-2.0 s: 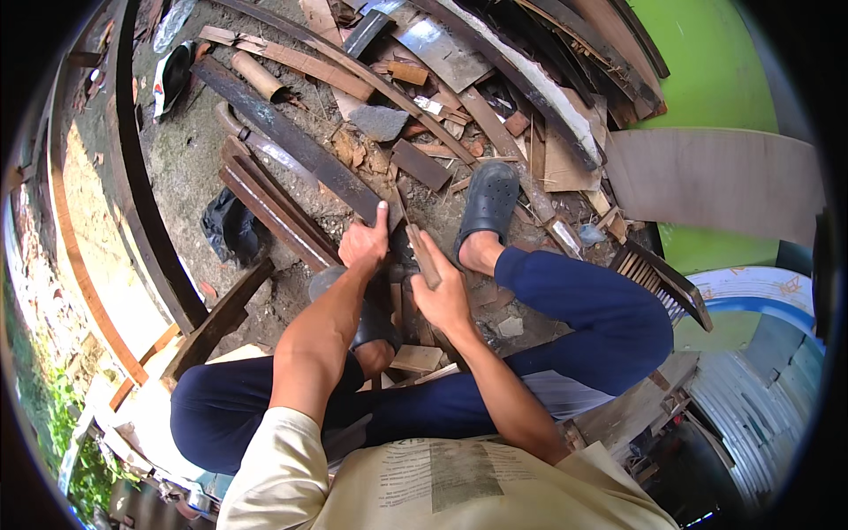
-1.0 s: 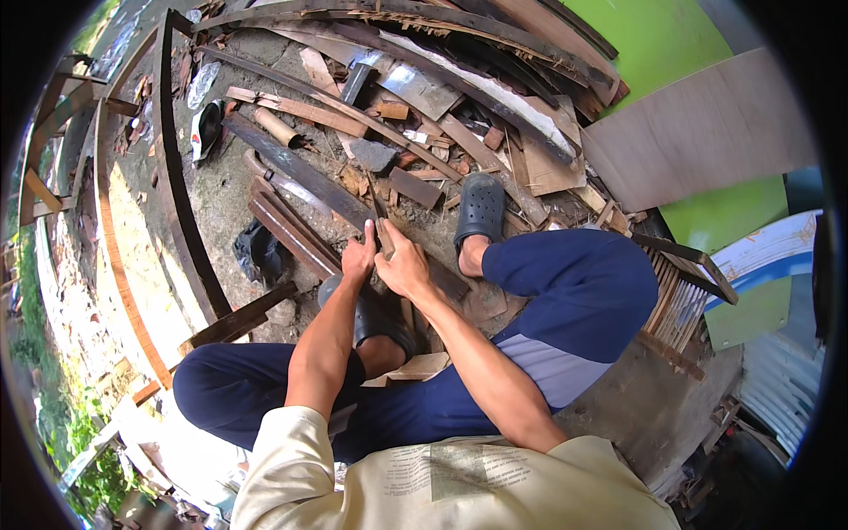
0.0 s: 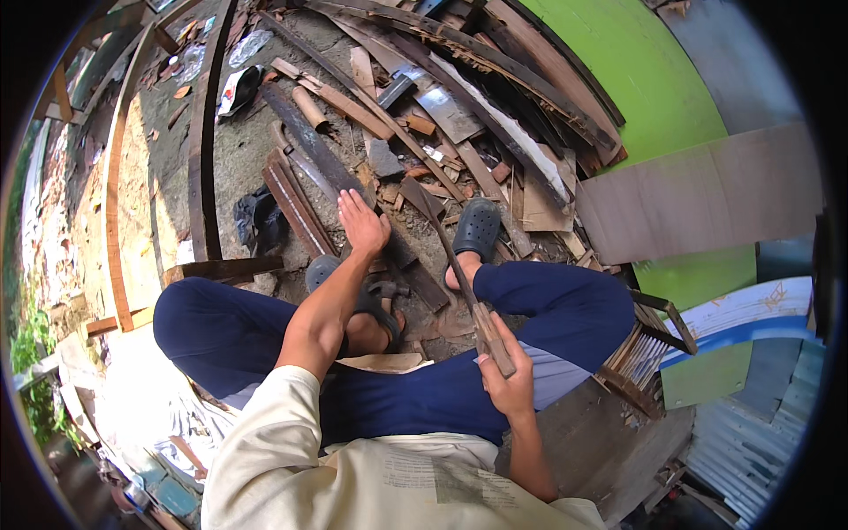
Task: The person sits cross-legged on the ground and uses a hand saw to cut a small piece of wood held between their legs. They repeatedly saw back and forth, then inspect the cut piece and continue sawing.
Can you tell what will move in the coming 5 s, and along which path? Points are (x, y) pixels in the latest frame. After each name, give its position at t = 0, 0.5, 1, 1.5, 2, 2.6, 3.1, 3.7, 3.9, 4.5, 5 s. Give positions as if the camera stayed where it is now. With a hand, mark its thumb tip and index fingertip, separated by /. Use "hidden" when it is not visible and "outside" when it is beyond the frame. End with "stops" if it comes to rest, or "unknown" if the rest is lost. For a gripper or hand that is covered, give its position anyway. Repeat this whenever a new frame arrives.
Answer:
hand saw with wooden handle: (466, 291) (470, 269) (461, 272) (460, 270) (427, 257) (393, 206) (387, 192) (408, 217) (400, 216) (408, 229) (400, 191)
short dark wood block: (374, 238) (363, 229) (351, 228) (357, 212) (367, 225) (367, 227) (371, 229) (375, 227) (365, 223) (369, 228) (371, 221)
left hand: (383, 216)/(352, 191) (377, 231)/(360, 200) (351, 249)/(335, 232) (368, 232)/(344, 213) (367, 200)/(347, 229) (367, 205)/(355, 239) (372, 203)/(360, 237) (375, 205)/(361, 237) (365, 198)/(354, 234) (369, 202)/(356, 233) (368, 193)/(358, 225)
right hand: (482, 359)/(490, 319) (474, 325)/(486, 286) (461, 324)/(478, 280) (461, 317)/(475, 279) (447, 314)/(450, 274) (408, 234)/(406, 204) (406, 227)/(404, 200) (429, 258)/(425, 223) (420, 255)/(418, 221) (433, 272)/(429, 230) (427, 214)/(420, 189)

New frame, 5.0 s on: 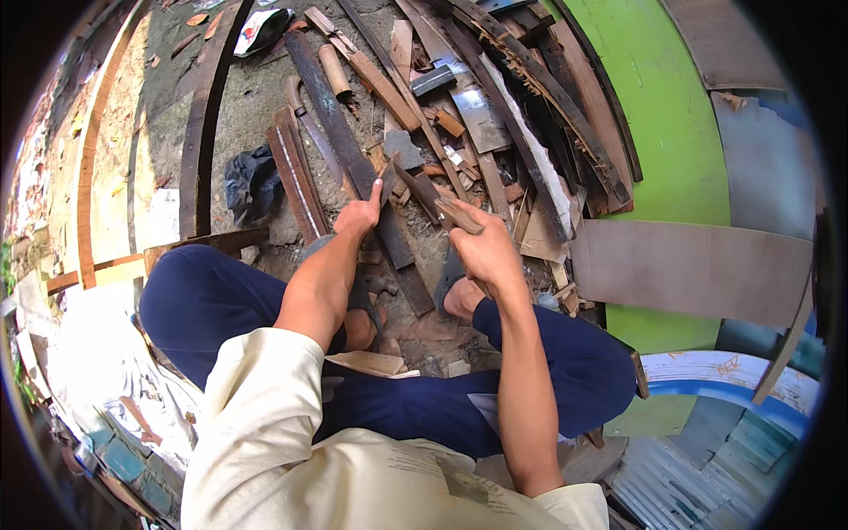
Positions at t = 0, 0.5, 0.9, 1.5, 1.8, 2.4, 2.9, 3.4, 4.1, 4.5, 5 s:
hand saw with wooden handle: (433, 201) (427, 212) (432, 238) (429, 229) (413, 185) (422, 226) (429, 247) (434, 254) (411, 182) (425, 220) (409, 187)
left hand: (380, 181)/(357, 209) (389, 176)/(367, 196) (399, 185)/(379, 210) (391, 190)/(371, 215) (395, 185)/(376, 216) (391, 187)/(372, 218) (386, 186)/(366, 217) (389, 189)/(366, 221) (395, 184)/(376, 216) (394, 191)/(371, 219) (388, 182)/(364, 209)
right hand: (459, 236)/(453, 203) (441, 259)/(446, 225) (450, 294)/(455, 252) (449, 281)/(450, 238) (422, 220)/(428, 192) (442, 279)/(441, 237) (446, 300)/(449, 258) (455, 312)/(456, 268) (422, 215)/(428, 185) (438, 267)/(440, 230) (419, 219)/(425, 189)

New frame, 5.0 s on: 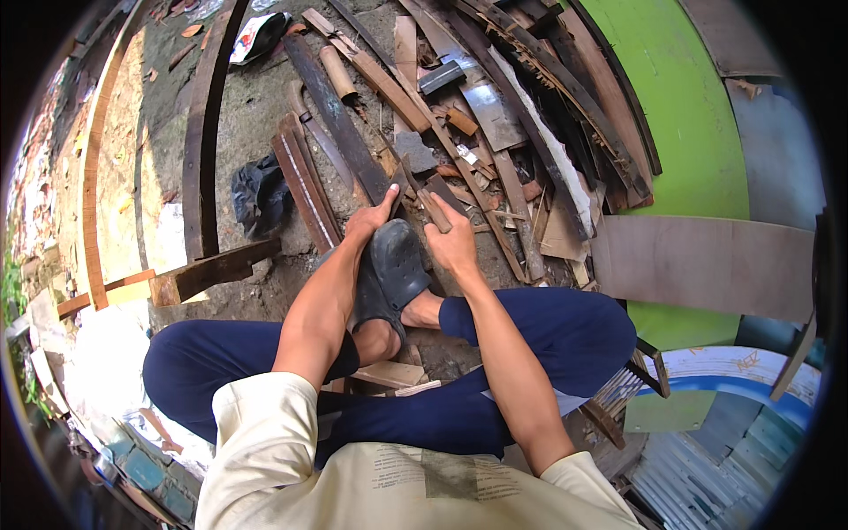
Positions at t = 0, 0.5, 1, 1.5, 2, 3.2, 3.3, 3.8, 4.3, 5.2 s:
hand saw with wooden handle: (419, 191) (436, 237) (435, 235) (430, 217) (438, 232) (520, 341) (531, 353) (616, 434) (606, 382) (559, 315)
short dark wood block: (386, 207) (386, 206) (384, 206) (382, 210) (383, 213) (379, 199) (379, 198) (370, 213) (368, 229) (372, 239)
left hand: (397, 186)/(374, 214) (394, 189)/(369, 221) (393, 190)/(367, 222) (391, 192)/(368, 223) (392, 192)/(363, 224) (384, 187)/(352, 190) (388, 190)/(359, 185) (388, 221)/(362, 215) (382, 250)/(362, 225) (399, 227)/(361, 228)
right hand: (431, 224)/(436, 192) (462, 307)/(464, 261) (466, 307)/(463, 263) (446, 280)/(448, 240) (453, 304)/(456, 262) (504, 392)/(518, 351) (502, 393)/(518, 351) (533, 402)/(557, 359) (518, 344)/(536, 300) (508, 329)/(523, 297)

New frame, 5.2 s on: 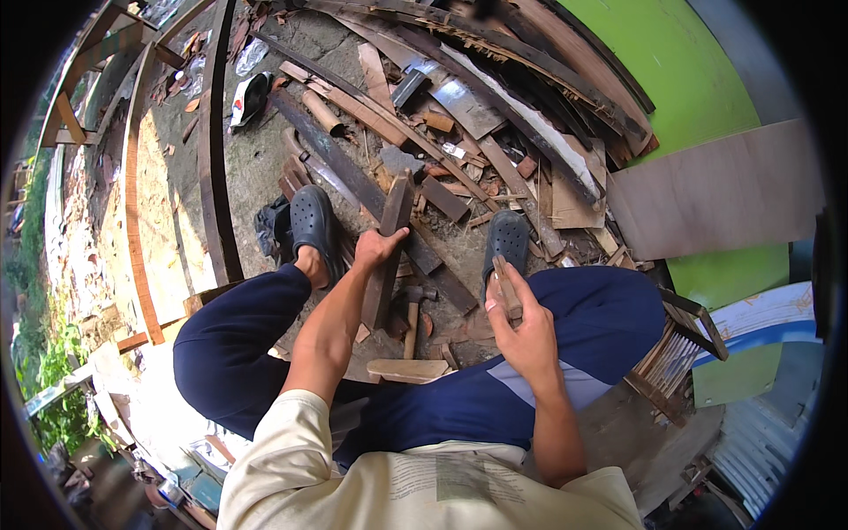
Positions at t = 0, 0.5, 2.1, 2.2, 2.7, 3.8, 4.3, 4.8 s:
hand saw with wooden handle: (501, 269) (493, 267) (474, 198) (473, 208) (463, 209) stops
machete with curved wooden handle: (321, 168) (321, 168) (321, 168) (321, 168) (321, 168) (331, 176) (318, 148) (417, 126)
left hand: (407, 232)/(377, 241) (418, 244)/(379, 240) (397, 249)/(376, 238) (382, 245)/(364, 237) (392, 252)/(371, 238) (397, 262)/(377, 245) (398, 257)/(377, 244) (387, 239)/(365, 242)
right hand: (494, 303)/(509, 268) (487, 304)/(503, 270) (474, 261)/(471, 222) (476, 275)/(469, 239) (394, 178)/(393, 167) (304, 159)/(299, 159) (306, 134)/(303, 134) (453, 171)/(464, 164)

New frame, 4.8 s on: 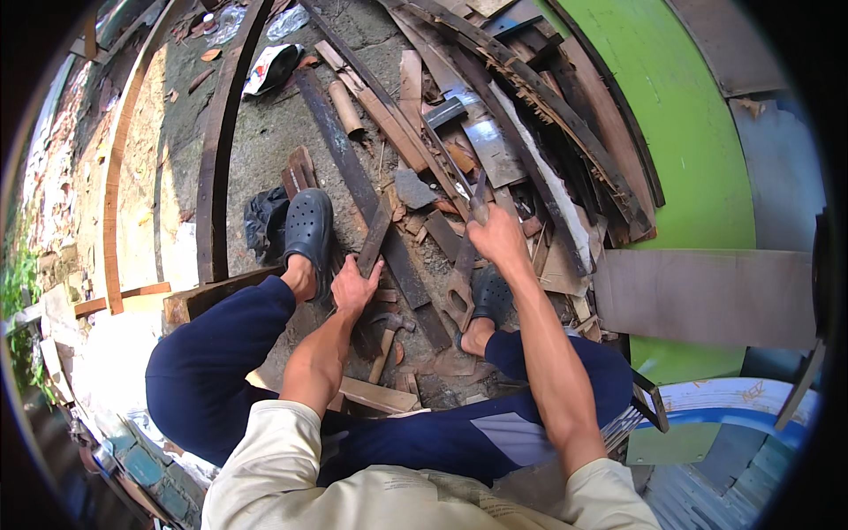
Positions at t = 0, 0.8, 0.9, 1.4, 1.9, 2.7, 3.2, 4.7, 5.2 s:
short dark wood block: (366, 262) (410, 356) (408, 358) (380, 355) (377, 371) (381, 365) (364, 357) (371, 338) (371, 338)
machete with curved wooden handle: (450, 166) (457, 258) (452, 259) (426, 258) (438, 254) (437, 264) (412, 236) (416, 251) (414, 239)
left hand: (379, 263)/(354, 259) (394, 268)/(386, 275) (398, 270)/(387, 279) (408, 277)/(383, 286) (418, 291)/(378, 280) (410, 267)/(379, 242) (413, 268)/(384, 237) (379, 241)/(384, 241) (355, 257)/(358, 267)
right hand: (471, 221)/(481, 215) (446, 326)/(460, 320) (444, 326)/(458, 321) (423, 320)/(437, 317) (431, 318)/(445, 315) (433, 328)/(449, 325) (415, 301)/(435, 294) (412, 301)/(427, 296) (407, 293)/(418, 289)

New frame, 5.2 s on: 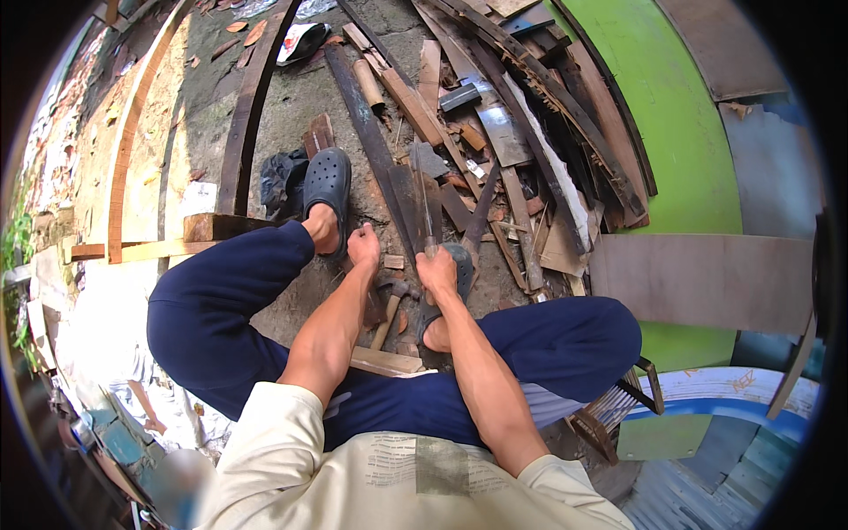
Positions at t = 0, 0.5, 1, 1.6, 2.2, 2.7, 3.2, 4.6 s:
machete with curved wooden handle: (425, 209) (453, 163) (431, 198) (432, 199) (465, 137) (441, 201) (427, 208) (489, 143)
right hand: (418, 256)/(428, 255) (433, 224)/(439, 229) (424, 229)/(431, 242) (427, 228)/(433, 241) (442, 205)/(453, 212) (437, 217)/(437, 230) (428, 236)/(435, 242) (449, 207)/(458, 211)

